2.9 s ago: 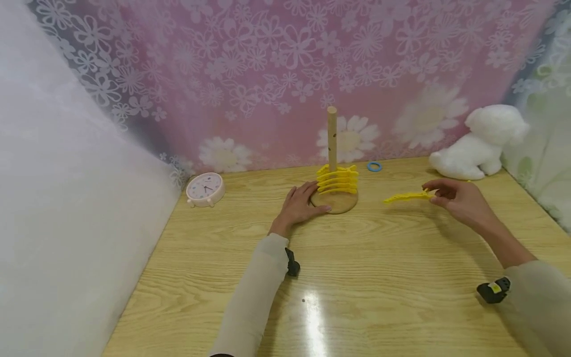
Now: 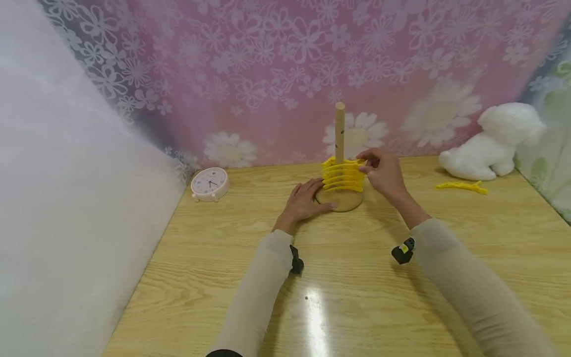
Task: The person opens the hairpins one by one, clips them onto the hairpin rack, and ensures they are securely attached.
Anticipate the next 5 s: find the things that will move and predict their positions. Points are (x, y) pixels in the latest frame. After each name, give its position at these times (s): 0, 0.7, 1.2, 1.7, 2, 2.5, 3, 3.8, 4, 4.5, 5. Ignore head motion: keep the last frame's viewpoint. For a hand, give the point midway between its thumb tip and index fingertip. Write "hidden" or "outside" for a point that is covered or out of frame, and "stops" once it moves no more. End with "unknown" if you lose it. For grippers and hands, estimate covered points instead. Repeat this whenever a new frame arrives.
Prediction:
yellow hairpin: (462, 185) (462, 185) (462, 185) (462, 185) (462, 185) (463, 185) (456, 187) (442, 186) (429, 176) (402, 160) (377, 154)
right hand: (364, 165) (377, 165) (433, 175) (466, 183) (475, 185) (479, 184) (481, 187) (463, 187) (451, 178) (426, 161) (399, 154)

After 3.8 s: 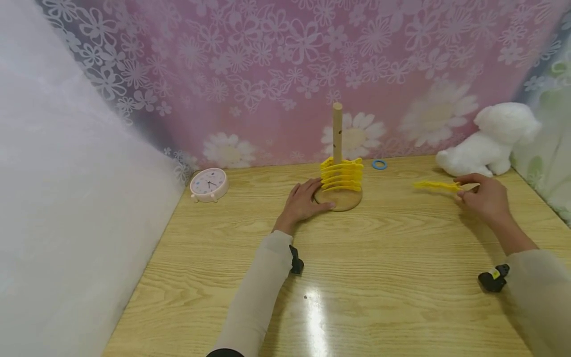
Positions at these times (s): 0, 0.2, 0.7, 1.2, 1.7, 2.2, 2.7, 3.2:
yellow hairpin: (439, 185) (426, 175) (399, 160) (373, 153) (352, 154) (342, 156) stops
right hand: (460, 187) (448, 177) (423, 160) (396, 154) (376, 156) (363, 156) stops

